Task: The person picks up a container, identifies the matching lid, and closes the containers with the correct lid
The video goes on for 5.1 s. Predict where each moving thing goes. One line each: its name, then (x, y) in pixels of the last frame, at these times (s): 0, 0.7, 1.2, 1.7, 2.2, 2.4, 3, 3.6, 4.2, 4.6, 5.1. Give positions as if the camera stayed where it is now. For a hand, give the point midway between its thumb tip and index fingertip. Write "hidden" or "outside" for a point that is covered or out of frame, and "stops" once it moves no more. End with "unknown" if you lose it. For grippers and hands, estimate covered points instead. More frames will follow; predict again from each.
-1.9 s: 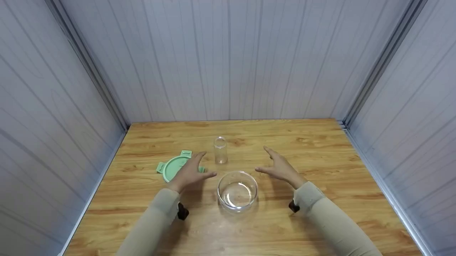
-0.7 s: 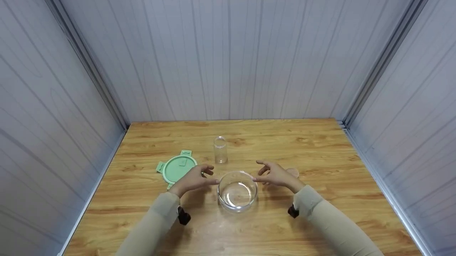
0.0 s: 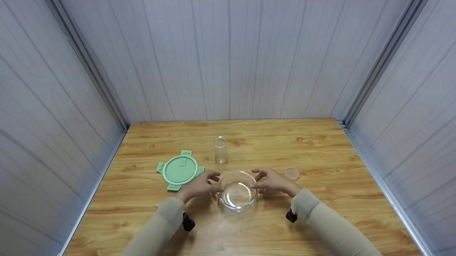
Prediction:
round clear glass container: (237, 191) (237, 191) (240, 190) (245, 187) stops
left hand: (220, 180) (220, 183) (223, 181) (229, 177) (231, 177) (231, 176) (224, 173) (212, 170) (196, 167) (189, 164) (177, 161)

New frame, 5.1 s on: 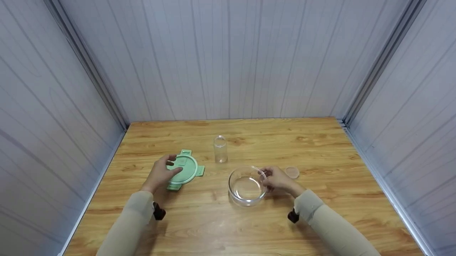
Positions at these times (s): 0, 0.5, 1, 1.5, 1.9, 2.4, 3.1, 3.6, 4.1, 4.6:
green lid with four locking tabs: (180, 169) (180, 169) (180, 169) (180, 169) (181, 170) (180, 170) (180, 170) (181, 168) (179, 158) (179, 149)
left hand: (177, 160) (166, 159) (160, 160) (160, 163) (161, 164) (159, 164) (161, 163) (162, 159) (160, 151) (159, 140)
right hand: (259, 178) (259, 178) (259, 179) (259, 178) (259, 178) (259, 178) (258, 178) (259, 178) (258, 174) (262, 165)

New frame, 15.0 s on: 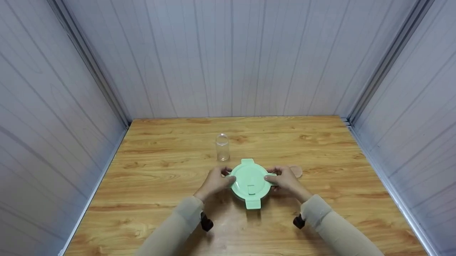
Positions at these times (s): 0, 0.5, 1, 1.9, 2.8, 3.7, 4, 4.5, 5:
left hand: (232, 173) (239, 169) (242, 171) (241, 171) (242, 170) (239, 171) (233, 174) (228, 180) (231, 181)
right hand: (262, 174) (267, 174) (268, 178) (266, 180) (259, 169) (252, 166) stops

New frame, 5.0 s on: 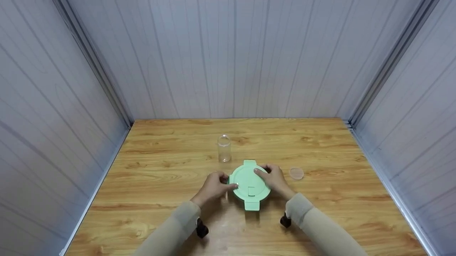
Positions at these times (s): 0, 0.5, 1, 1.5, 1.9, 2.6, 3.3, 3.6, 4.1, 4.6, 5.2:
left hand: (233, 182) (232, 181) (233, 181) (233, 171) (234, 166) (229, 165) (229, 176) stops
right hand: (254, 168) (253, 168) (254, 167) (261, 173) (261, 179) (263, 176) (260, 171) (262, 174) (265, 178) (261, 179) (261, 179)

